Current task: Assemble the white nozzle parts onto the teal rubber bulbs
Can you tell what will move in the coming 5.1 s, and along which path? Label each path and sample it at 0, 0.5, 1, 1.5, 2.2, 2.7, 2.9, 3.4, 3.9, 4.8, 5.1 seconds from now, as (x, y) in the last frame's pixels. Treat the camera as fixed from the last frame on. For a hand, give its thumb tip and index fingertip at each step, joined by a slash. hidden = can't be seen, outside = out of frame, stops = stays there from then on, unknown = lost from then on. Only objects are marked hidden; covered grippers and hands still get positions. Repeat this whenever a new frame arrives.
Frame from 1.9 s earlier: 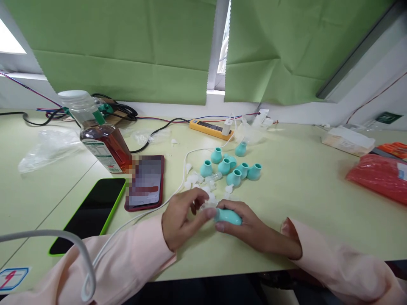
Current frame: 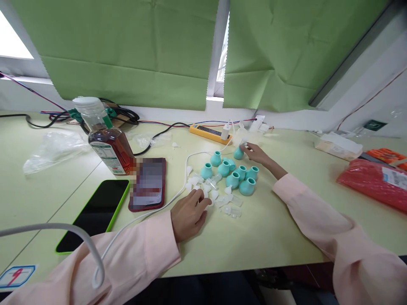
teal rubber bulb: (239, 153) (232, 216) (236, 219) (230, 213) (224, 214) (225, 216) (225, 217) (224, 223) (226, 222) (225, 226) (225, 228)
clear plastic nozzle connector: hidden (217, 213) (220, 219) (216, 207) (214, 202) (216, 201) (215, 201) (215, 209) stops
white nozzle tip: hidden (204, 210) (196, 187) hidden hidden hidden hidden hidden hidden hidden hidden
left hand: (203, 210)/(210, 205) (216, 221)/(206, 212) (204, 190)/(203, 187) (214, 216)/(208, 214) (212, 205)/(214, 212) (210, 207)/(215, 208) (207, 208)/(212, 208) (209, 212)/(213, 215) (211, 214)/(216, 207) (208, 214)/(213, 214) (208, 213)/(212, 215)
right hand: (239, 145)/(242, 146) (223, 223)/(217, 209) (221, 231)/(220, 221) (215, 217)/(220, 210) (210, 216)/(219, 205) (213, 218)/(224, 211) (213, 220)/(224, 212) (213, 227)/(224, 220) (216, 224)/(227, 217) stops

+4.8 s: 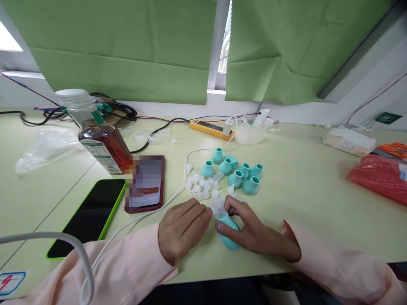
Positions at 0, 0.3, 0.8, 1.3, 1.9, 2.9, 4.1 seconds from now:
left hand: (209, 218)/(214, 217) (209, 216)/(213, 219) (218, 223)/(216, 213) (214, 219)/(216, 218) (207, 218)/(216, 216) (209, 221)/(209, 225) (210, 221)/(218, 214)
right hand: (217, 225)/(228, 221) (217, 228)/(227, 222) (221, 218)/(220, 217) (224, 225)/(220, 216) (222, 219)/(220, 214) (221, 225)/(221, 221) (222, 219)/(222, 220)

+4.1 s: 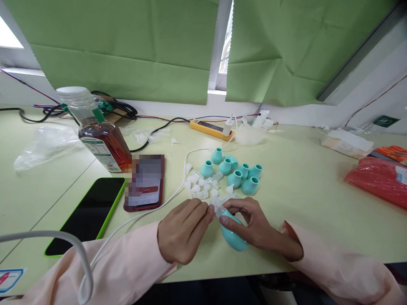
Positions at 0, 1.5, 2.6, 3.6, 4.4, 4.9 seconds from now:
teal rubber bulb: (233, 232) (231, 234) (234, 230) (231, 212) (240, 259) (233, 215)
clear plastic nozzle connector: (218, 208) (212, 213) (217, 208) (209, 207) (213, 226) hidden
left hand: (210, 221)/(217, 214) (207, 228)/(207, 233) (208, 220)/(213, 215) (196, 191)/(204, 183) (221, 242)/(216, 225) (219, 210)/(222, 201)
right hand: (221, 219)/(221, 220) (219, 225)/(223, 226) (220, 218)/(225, 222) (216, 218)/(219, 211) (234, 285)/(226, 263) (224, 222)/(224, 215)

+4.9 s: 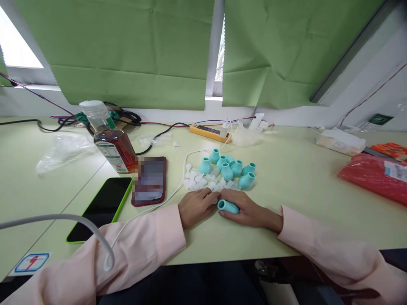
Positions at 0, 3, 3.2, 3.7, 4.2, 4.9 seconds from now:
teal rubber bulb: (228, 207) (261, 156) stops
clear plastic nozzle connector: hidden hidden (206, 192) (204, 191) (213, 198) (209, 194)
left hand: (216, 204)/(219, 196) (207, 194)/(209, 188) (205, 195)/(206, 192) (208, 193)/(209, 186) (219, 204)/(216, 194) (214, 199)/(214, 190)
right hand: (221, 213)/(220, 208) (222, 198)/(216, 194) (215, 197)/(211, 188) (218, 191)/(215, 191) (220, 202)/(218, 198) (217, 202)/(211, 190)

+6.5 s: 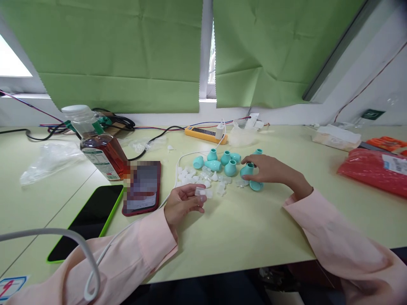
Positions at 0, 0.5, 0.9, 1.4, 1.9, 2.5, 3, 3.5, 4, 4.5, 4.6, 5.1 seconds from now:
teal rubber bulb: (247, 170) (241, 168) (226, 193) (226, 202) (227, 203) (224, 204) (189, 209) (192, 213) (193, 206) (196, 213) (197, 215) (200, 221)
clear plastic nozzle connector: (204, 193) (207, 196) (202, 194) (206, 198) (206, 200) (205, 197) (196, 188) (202, 194) (205, 199) (208, 207) (210, 210) (213, 215)
white nozzle tip: hidden hidden hidden hidden hidden hidden hidden hidden (220, 189) (218, 204) (219, 208) (221, 213)
left hand: (208, 199)/(206, 189) (211, 202)/(208, 195) (203, 194)/(204, 194) (211, 201)/(209, 200) (211, 206)/(212, 203) (211, 205)/(209, 201) (195, 183)/(204, 187) (208, 199)/(209, 196) (211, 202)/(208, 213) (216, 212)/(215, 221) (217, 215)/(212, 226) (218, 221)/(211, 230)
right hand: (245, 175)/(242, 166) (245, 178)/(241, 165) (219, 205)/(213, 190) (218, 208)/(219, 199) (216, 216)/(220, 205) (212, 228)/(212, 208) (228, 184)/(225, 179) (211, 191)/(210, 188) (219, 192)/(215, 187) (224, 212)/(215, 206) (225, 213)/(216, 213) (226, 218)/(226, 223)

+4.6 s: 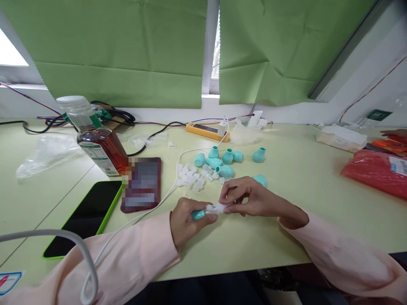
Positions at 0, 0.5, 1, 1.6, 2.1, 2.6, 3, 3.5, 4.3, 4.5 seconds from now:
teal rubber bulb: (198, 214) (201, 220) (199, 216) (196, 218) (197, 219) (196, 221) (196, 222) (284, 155) (277, 158) (277, 158)
clear plastic nozzle connector: (211, 209) (213, 214) (212, 211) (209, 211) (209, 211) (207, 211) (209, 211) (293, 142) (288, 148) (286, 150)
white nozzle tip: (221, 208) (222, 213) (223, 210) (218, 208) (219, 208) (217, 206) (219, 206) (299, 135) (293, 142) (291, 145)
left hand: (218, 215)/(212, 226) (219, 221)/(212, 230) (220, 219)/(210, 230) (218, 217)/(213, 224) (216, 217)/(215, 217) (215, 217)/(218, 217) (215, 220)/(219, 210) (211, 215)/(219, 195) (208, 214)/(218, 210) (209, 214)/(216, 215)
right hand: (226, 214)/(218, 212) (227, 218)/(227, 223) (229, 220)/(220, 213) (223, 218)/(215, 210) (222, 218)/(215, 206) (217, 212)/(210, 208) (217, 212)/(208, 209) (299, 130)/(300, 136) (260, 151)/(258, 145) (234, 185)/(224, 185)

